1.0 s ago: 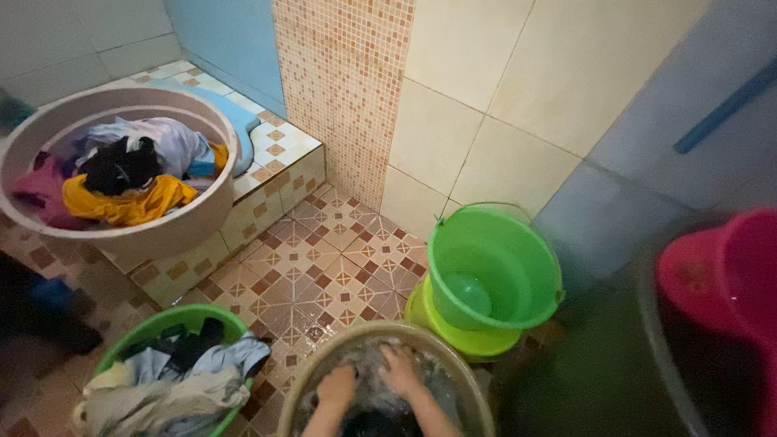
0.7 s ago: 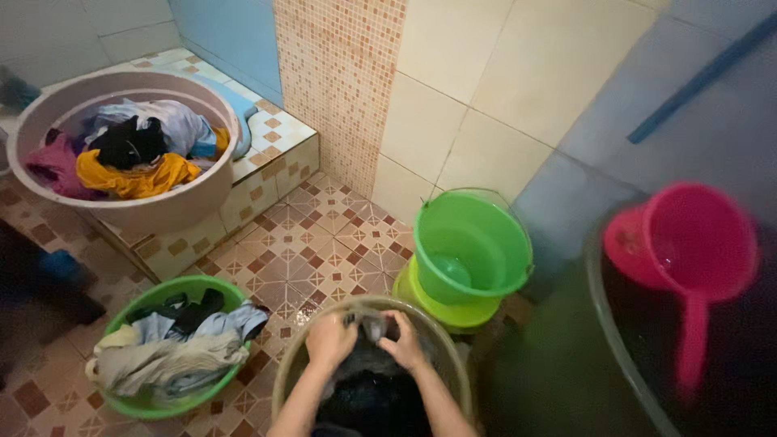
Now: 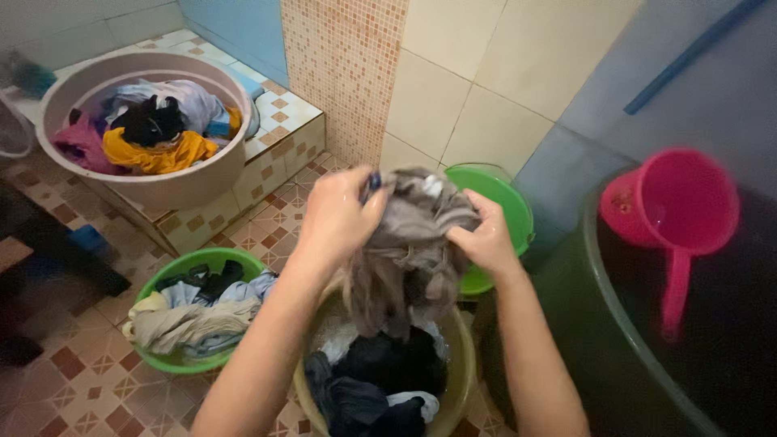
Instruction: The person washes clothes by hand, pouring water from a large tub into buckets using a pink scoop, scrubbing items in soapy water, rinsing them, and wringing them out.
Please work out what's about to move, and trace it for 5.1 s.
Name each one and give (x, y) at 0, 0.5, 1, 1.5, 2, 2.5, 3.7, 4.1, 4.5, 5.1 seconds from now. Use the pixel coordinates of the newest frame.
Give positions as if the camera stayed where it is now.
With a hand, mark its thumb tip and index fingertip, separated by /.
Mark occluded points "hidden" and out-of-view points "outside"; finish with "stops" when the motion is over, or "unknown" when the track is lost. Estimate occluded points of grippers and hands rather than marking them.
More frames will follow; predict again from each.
gray-brown garment: (407, 249) (377, 305) (375, 328) (386, 312) (390, 267) (387, 299) (371, 297) (388, 278) (398, 240) (412, 252)
left hand: (384, 192)/(372, 190) (379, 319)/(363, 289) (365, 322)/(349, 300) (362, 292)/(353, 264) (328, 242)/(316, 228) (354, 272)/(356, 265) (345, 247)/(335, 243) (384, 205)/(373, 201) (396, 282)/(326, 206) (374, 206)/(378, 204)
right hand: (450, 227)/(447, 204) (389, 318)/(390, 296) (383, 314)/(389, 297) (408, 298)/(417, 287) (448, 216)/(463, 210) (424, 268)/(426, 272) (393, 313)/(419, 292) (395, 269)/(415, 193) (399, 193)/(431, 163) (453, 225)/(476, 215)

